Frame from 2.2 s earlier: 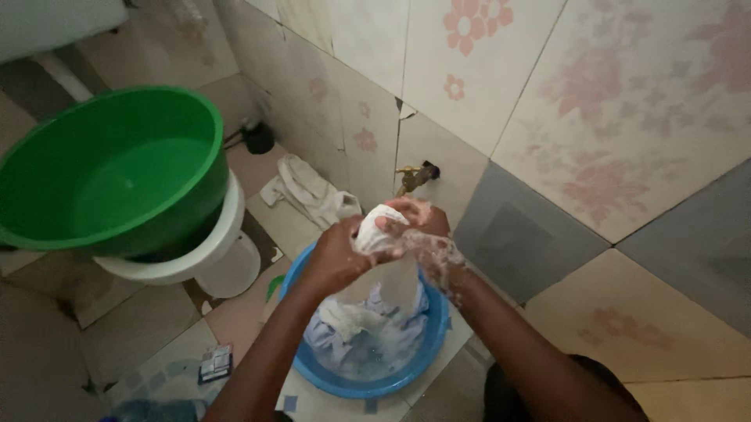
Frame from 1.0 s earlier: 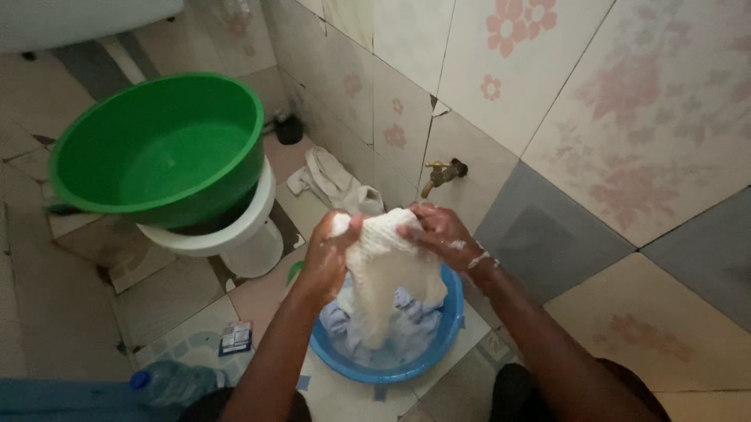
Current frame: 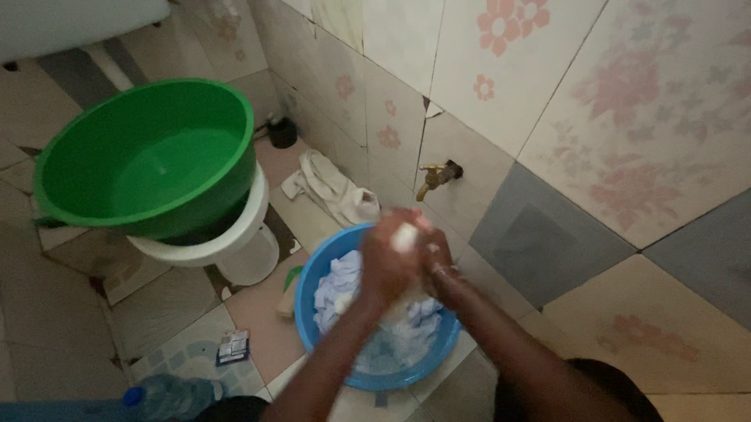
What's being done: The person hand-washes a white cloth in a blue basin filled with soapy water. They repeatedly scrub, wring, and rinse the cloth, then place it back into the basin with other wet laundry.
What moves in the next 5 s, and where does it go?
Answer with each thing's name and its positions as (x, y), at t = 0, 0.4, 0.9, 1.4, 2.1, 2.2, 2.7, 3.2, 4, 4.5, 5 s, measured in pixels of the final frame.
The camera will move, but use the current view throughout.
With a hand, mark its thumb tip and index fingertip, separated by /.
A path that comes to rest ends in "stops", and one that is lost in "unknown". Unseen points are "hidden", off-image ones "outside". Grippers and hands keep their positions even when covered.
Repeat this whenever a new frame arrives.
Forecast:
white knitted cloth: (402, 252) (427, 262) (397, 257) (392, 255) (390, 243) (394, 241) (412, 249) (413, 250) (392, 273) (397, 264) (413, 255)
left hand: (429, 229)/(425, 227) (434, 233)/(433, 230) (370, 200)/(376, 204) (386, 217)/(392, 224) (367, 199)/(373, 200) (373, 198)/(367, 203) (411, 232)/(396, 226) (409, 221)/(399, 226) (382, 235)/(378, 244) (376, 260)/(358, 247) (449, 275)/(438, 269)
right hand: (413, 221)/(401, 233) (402, 237)/(387, 240) (412, 228)/(400, 222) (408, 224)/(400, 223) (408, 214)/(402, 214) (408, 207)/(399, 210) (395, 235)/(383, 244) (384, 239)/(373, 250) (392, 257)/(390, 237) (413, 233)/(402, 228) (392, 235)/(378, 234)

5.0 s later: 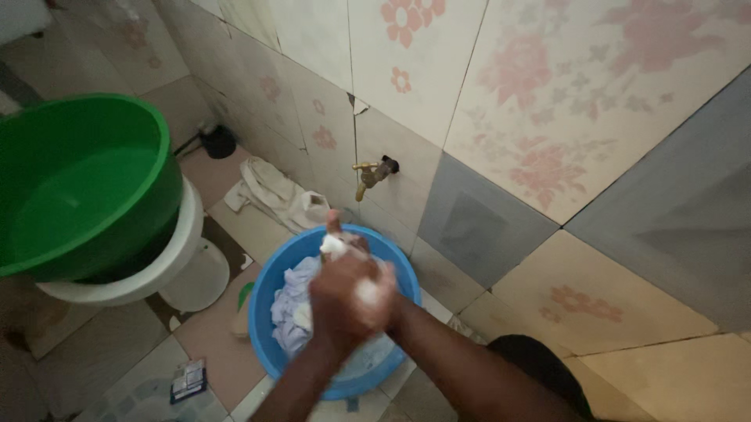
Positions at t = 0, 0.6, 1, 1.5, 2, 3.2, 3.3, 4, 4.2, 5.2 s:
white knitted cloth: (347, 260) (344, 256) (327, 284) (303, 262) (309, 265) (337, 252) (297, 276) (350, 241) (343, 274) (292, 247)
left hand: (380, 277)/(368, 273) (359, 260)/(352, 251) (297, 240)/(290, 203) (299, 244)/(305, 231) (267, 227)/(254, 198) (345, 256)/(336, 256) (365, 268)/(359, 271) (379, 243)/(372, 251) (316, 205)/(317, 222) (251, 215)/(263, 200)
right hand: (327, 242)/(316, 242) (324, 261)/(311, 256) (335, 238)/(318, 247) (317, 272)/(325, 258) (373, 236)/(356, 219) (327, 247)/(312, 249) (328, 245)/(313, 248) (346, 231)/(321, 242) (329, 231)/(310, 249) (311, 221)/(302, 220)

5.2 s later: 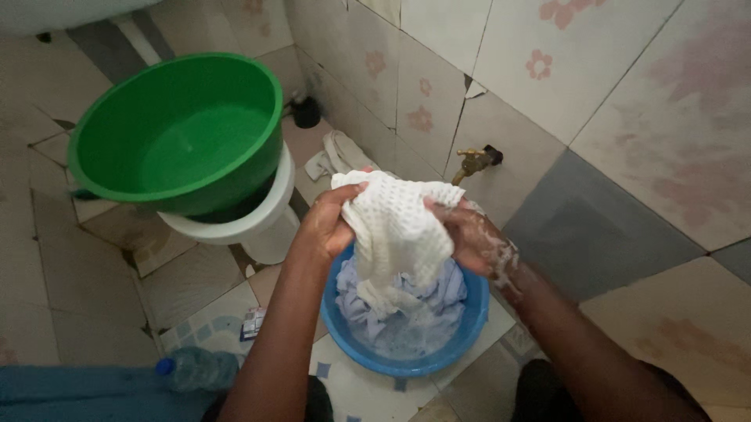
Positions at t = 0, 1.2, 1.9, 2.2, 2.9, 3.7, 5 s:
white knitted cloth: (397, 225) (385, 243) (401, 232) (429, 232) (418, 251) (382, 223) (448, 252)
left hand: (361, 186)/(371, 172) (444, 219)/(427, 205) (393, 194)/(375, 191) (450, 230)/(440, 221) (404, 198)/(400, 209) (358, 169)/(363, 171) (466, 222)/(459, 222)
right hand: (427, 201)/(410, 199) (401, 227)/(389, 229) (427, 199)/(402, 207) (422, 210)/(411, 211) (422, 222)/(415, 212) (420, 246)/(441, 239) (412, 220)/(397, 230)

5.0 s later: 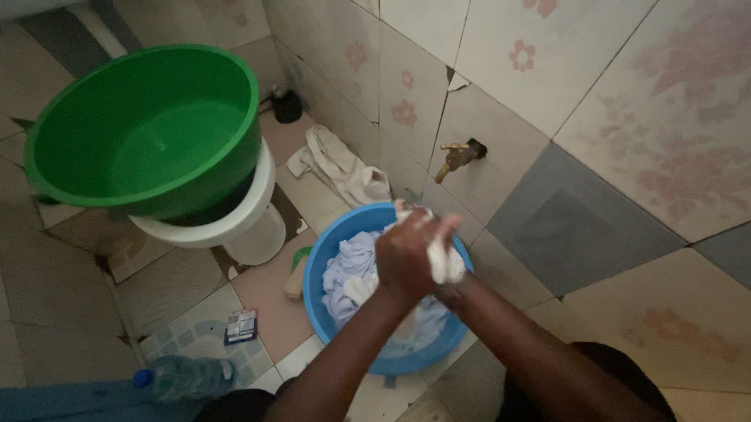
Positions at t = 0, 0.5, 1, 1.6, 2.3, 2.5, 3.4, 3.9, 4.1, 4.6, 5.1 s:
white knitted cloth: (437, 252) (399, 253) (398, 246) (365, 242) (435, 246) (441, 249) (399, 251) (382, 228) (397, 229) (426, 232) (421, 226)
left hand: (454, 221)/(447, 222) (377, 180)/(382, 194) (396, 197)/(392, 202) (304, 189)/(313, 174) (477, 273)/(465, 266) (448, 244)/(444, 226) (379, 168)/(370, 181) (364, 243)/(348, 217) (368, 222)/(368, 220) (464, 247)/(447, 235) (458, 234)/(450, 222)
right hand: (399, 219)/(384, 230) (408, 207)/(386, 222) (398, 221)/(403, 205) (409, 213)/(407, 216) (414, 201)/(406, 204) (409, 206)/(396, 215) (403, 207)/(394, 215) (412, 216)/(417, 204) (420, 193)/(419, 188) (411, 221)/(397, 214) (419, 211)/(401, 206)

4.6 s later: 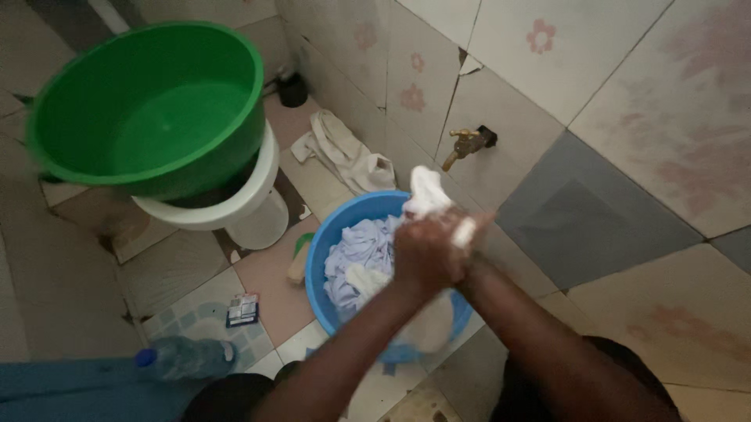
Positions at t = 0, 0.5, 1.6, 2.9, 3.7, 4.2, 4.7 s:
white knitted cloth: (432, 217) (427, 210) (431, 202) (409, 214) (392, 223) (440, 229) (415, 257)
left hand: (472, 233)/(454, 220) (466, 219)/(457, 207) (472, 210)/(455, 219) (423, 210)/(407, 198) (371, 177)/(364, 172) (476, 214)/(470, 210) (420, 190)/(412, 176)
right hand: (416, 204)/(402, 197) (426, 195)/(406, 189) (435, 181)/(406, 189) (401, 227)/(405, 208) (425, 186)/(420, 200) (440, 174)/(410, 183) (420, 192)/(386, 200)

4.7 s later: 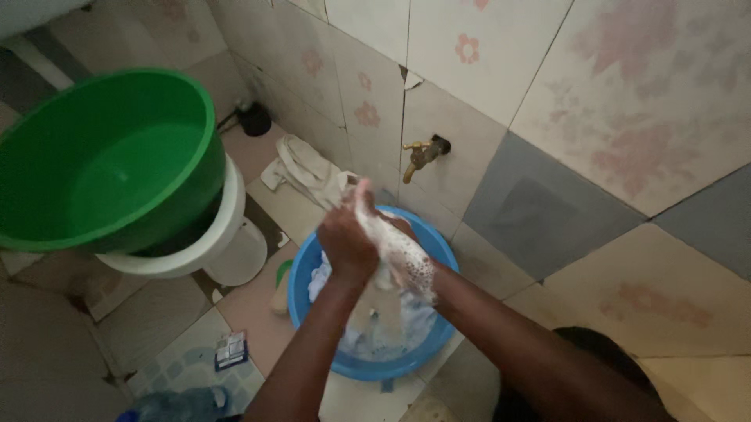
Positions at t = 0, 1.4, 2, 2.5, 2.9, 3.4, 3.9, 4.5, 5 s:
white knitted cloth: (378, 267) (400, 261) (356, 242) (366, 250) (395, 253) (364, 248) (377, 276) (321, 240) (365, 248)
left hand: (373, 202)/(364, 191) (404, 226)/(386, 235) (327, 183)/(329, 182) (351, 218)/(347, 207) (467, 270)/(448, 279) (456, 245)/(449, 246) (366, 202)/(369, 197) (252, 168)/(279, 167) (357, 222)/(346, 209)
right hand: (372, 204)/(343, 217) (372, 216)/(353, 220) (383, 244)/(390, 223) (385, 199)/(375, 208) (389, 213)/(362, 219) (384, 217)/(361, 222) (380, 192)/(368, 202) (377, 249)/(387, 239) (385, 193)/(379, 199)

